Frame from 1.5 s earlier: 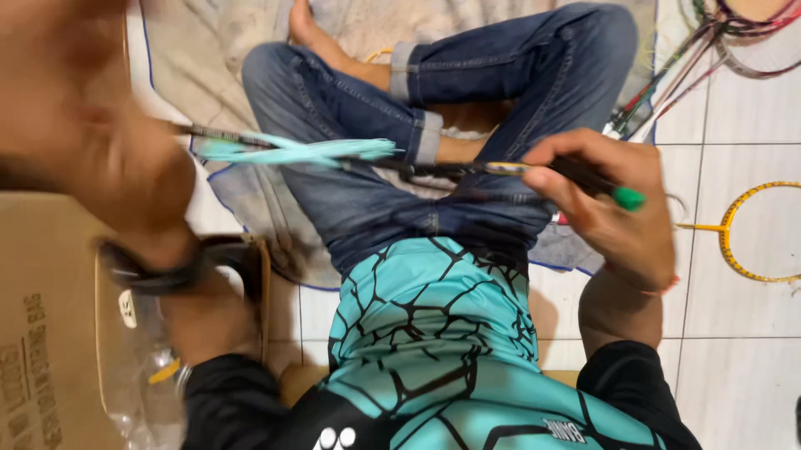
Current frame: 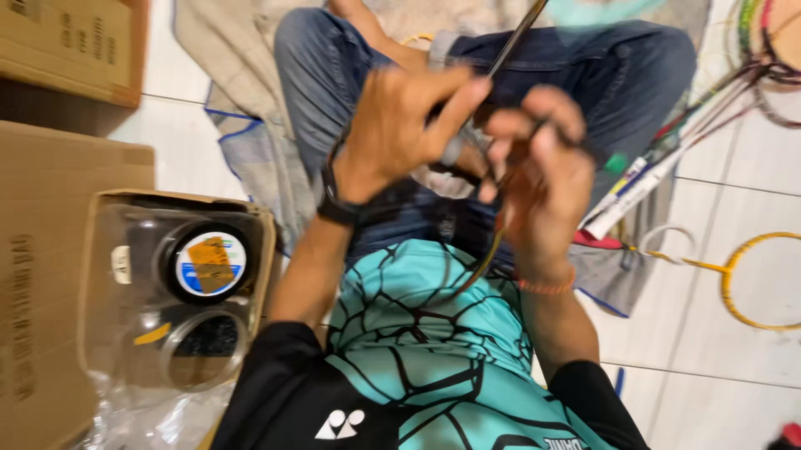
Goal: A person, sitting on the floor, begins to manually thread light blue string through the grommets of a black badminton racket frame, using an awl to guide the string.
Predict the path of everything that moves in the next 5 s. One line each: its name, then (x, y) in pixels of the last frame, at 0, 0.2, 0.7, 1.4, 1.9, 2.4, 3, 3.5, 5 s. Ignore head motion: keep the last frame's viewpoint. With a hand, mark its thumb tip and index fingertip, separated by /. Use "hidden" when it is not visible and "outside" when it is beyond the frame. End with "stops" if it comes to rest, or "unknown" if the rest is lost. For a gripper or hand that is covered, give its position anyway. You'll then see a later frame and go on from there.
black badminton racket with pink grip: (482, 106) (442, 159) (435, 180) (420, 214) (395, 158) (409, 169) (405, 181) (408, 196) (406, 193)
black awl with green cap: (569, 143) (535, 157) (538, 158) (526, 194) (504, 136) (506, 147) (500, 157) (498, 161) (516, 169)
coil of light blue string: (598, 13) (544, 64) (553, 73) (555, 96) (476, 37) (525, 57) (537, 70) (545, 90) (546, 89)
left hand: (481, 91)/(454, 112) (445, 136)/(442, 157) (429, 182)/(436, 164) (422, 230)/(427, 181) (400, 173)/(394, 125) (410, 186)/(410, 138) (405, 200)/(407, 154) (408, 207)/(413, 168) (409, 209)/(411, 166)
right hand: (542, 134)/(535, 100) (520, 158)/(507, 134) (507, 171)/(587, 120) (487, 199)/(601, 165) (472, 142)/(578, 103) (475, 147)/(579, 118) (462, 161)/(570, 124) (473, 173)/(568, 120) (485, 173)/(606, 140)

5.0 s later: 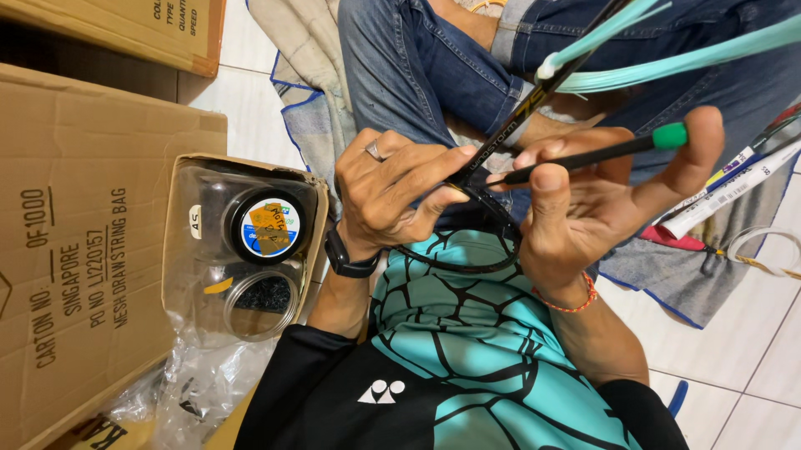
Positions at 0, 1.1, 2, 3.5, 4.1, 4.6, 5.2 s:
black awl with green cap: (588, 157) (569, 136) (582, 160) (587, 159) (601, 171) (598, 167) (590, 163)
coil of light blue string: (638, 65) (635, 61) (623, 66) (646, 51) (582, 40) (577, 46) (573, 57)
left hand: (462, 195)/(468, 149) (462, 193)/(471, 151) (457, 194)/(466, 149) (458, 185)/(463, 147) (463, 173)/(458, 137) (462, 177)/(458, 139) (459, 183)/(456, 145)
right hand: (550, 159)/(707, 127) (547, 156)/(674, 88) (548, 167)/(687, 122) (554, 169)/(675, 109) (568, 166)/(703, 147) (551, 166)/(697, 137) (559, 177)/(690, 122)

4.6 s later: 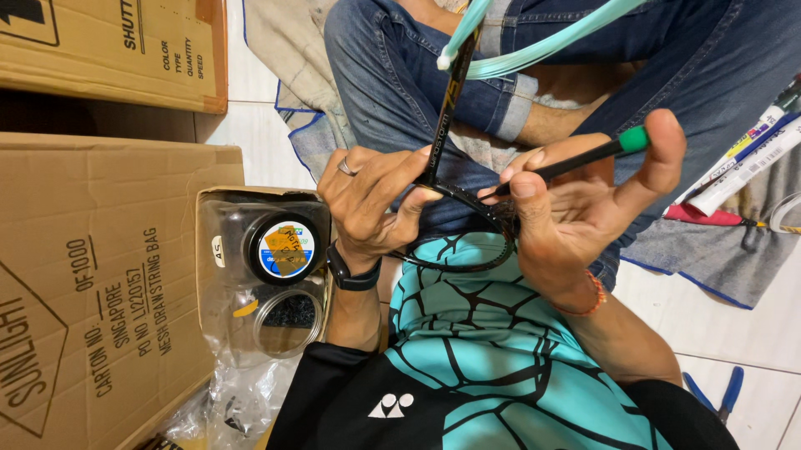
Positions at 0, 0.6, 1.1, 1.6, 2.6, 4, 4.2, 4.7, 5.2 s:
black badminton racket with pink grip: (428, 180) (430, 183) (427, 181) (424, 183) (415, 178) (404, 183) (402, 179) (396, 179) (390, 181)
black awl with green cap: (569, 165) (563, 161) (578, 172) (566, 172) (587, 181) (561, 184) (580, 176) (563, 192) (550, 186)
coil of light blue string: (526, 50) (525, 61) (509, 58) (500, 60) (451, 57) (429, 68) (417, 63) (403, 63) (385, 64)
left hand: (433, 192)/(427, 154) (431, 198)/(426, 160) (427, 196)/(422, 160) (425, 195)/(420, 160) (418, 190)/(406, 157) (408, 198)/(396, 167) (405, 193)/(393, 163) (400, 193)/(389, 160) (394, 192)/(383, 163)
right hand: (525, 168)/(663, 124) (535, 178)/(657, 109) (539, 177)/(676, 134) (533, 182)/(651, 125) (552, 177)/(679, 146) (529, 196)/(634, 148) (550, 180)/(677, 143) (531, 196)/(652, 161) (528, 203)/(614, 150)

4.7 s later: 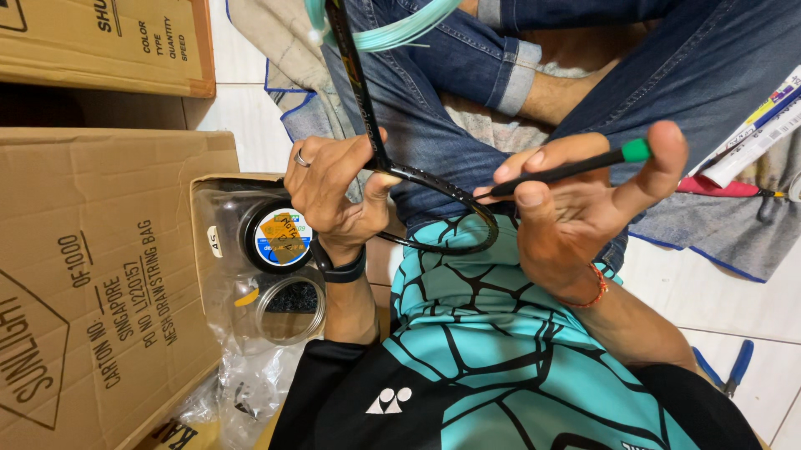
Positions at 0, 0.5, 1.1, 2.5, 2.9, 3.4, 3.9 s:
black badminton racket with pink grip: (382, 164) (376, 166) (328, 122) (332, 123) (334, 126) (326, 139) (335, 138)
black awl with green cap: (566, 171) (551, 166) (494, 99) (515, 115) (515, 118) (493, 133) (491, 123)
coil of light blue string: (382, 31) (362, 34) hidden outside (256, 2) (238, 29) (247, 26)
left hand: (386, 179)/(373, 143) (379, 179)/(367, 146) (338, 136)/(317, 96) (414, 157)/(361, 117) (414, 159)/(362, 123) (404, 171)/(351, 137) (405, 177)/(358, 137)
right hand: (531, 176)/(665, 134) (527, 185)/(623, 123) (466, 117)/(579, 32) (488, 128)/(593, 63) (481, 131)/(592, 69) (471, 148)/(548, 86) (480, 147)/(528, 69)

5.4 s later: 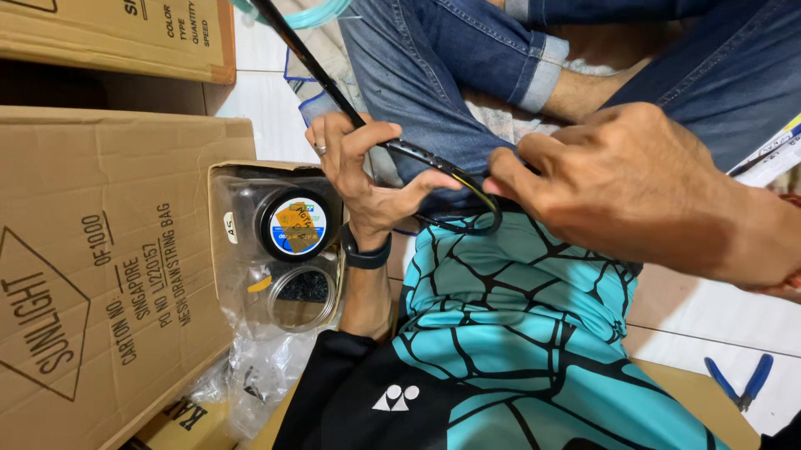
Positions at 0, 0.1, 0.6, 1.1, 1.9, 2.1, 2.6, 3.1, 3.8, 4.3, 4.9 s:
black badminton racket with pink grip: (364, 130) (363, 126) (374, 119) (374, 118) (366, 123) (366, 112) (344, 113) (334, 124) (337, 123) stops
black awl with green cap: (526, 172) (527, 173) (552, 193) (551, 195) (586, 179) (594, 151) (586, 113) (560, 144) (553, 156) (546, 150) (568, 157)
coil of light blue string: (300, 14) (289, 7) outside outside (303, 3) outside outside (221, 10) (224, 10) (232, 15) (235, 8)
left hand: (458, 187)/(391, 130) (459, 183)/(387, 130) (476, 178)/(396, 121) (473, 180)/(399, 122) (466, 180)/(390, 125) (466, 173)/(392, 115) (451, 157)/(370, 110) (441, 169)/(360, 121) (442, 171)/(362, 123) (437, 173)/(362, 123) (446, 169)/(368, 118)
right hand: (497, 177)/(534, 168) (494, 184)/(514, 161) (534, 195)/(515, 178) (526, 194)/(512, 205) (549, 185)/(529, 150) (572, 176)/(577, 142) (550, 134)/(608, 72) (523, 148)/(639, 113) (513, 163)/(628, 136) (523, 160)/(617, 124) (527, 157)/(640, 134)

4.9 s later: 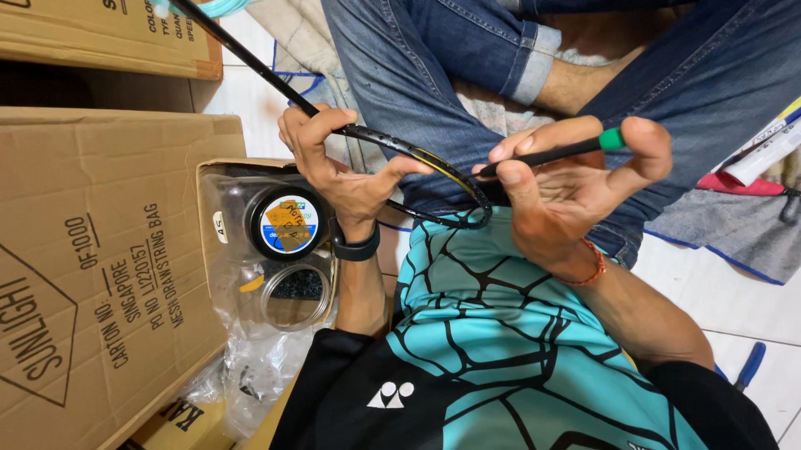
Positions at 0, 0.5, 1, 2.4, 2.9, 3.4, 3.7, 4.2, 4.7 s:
black badminton racket with pink grip: (320, 120) (317, 123) (318, 124) (274, 168) (291, 167) (308, 164) (315, 166) (320, 168) (310, 165)
black awl with green cap: (551, 155) (533, 162) (524, 155) (463, 109) (503, 137) (514, 136) (510, 124) (501, 113) (535, 129)
coil of light blue string: (203, 6) (199, 13) (197, 21) (22, 71) (70, 81) (92, 80) (116, 87) (125, 97) (116, 94)
left hand: (429, 169)/(348, 118) (422, 168)/(343, 121) (419, 173)/(343, 123) (359, 175)/(293, 175) (400, 173)/(398, 143) (409, 176)/(408, 148) (414, 178)/(416, 154) (415, 186)/(419, 163) (419, 180)/(407, 155)
right hand: (511, 155)/(621, 130) (496, 168)/(606, 133) (498, 166)/(589, 127) (442, 134)/(516, 50) (474, 148)/(583, 100) (480, 152)/(606, 100) (483, 144)/(582, 73) (486, 141)/(554, 44) (492, 143)/(630, 91)

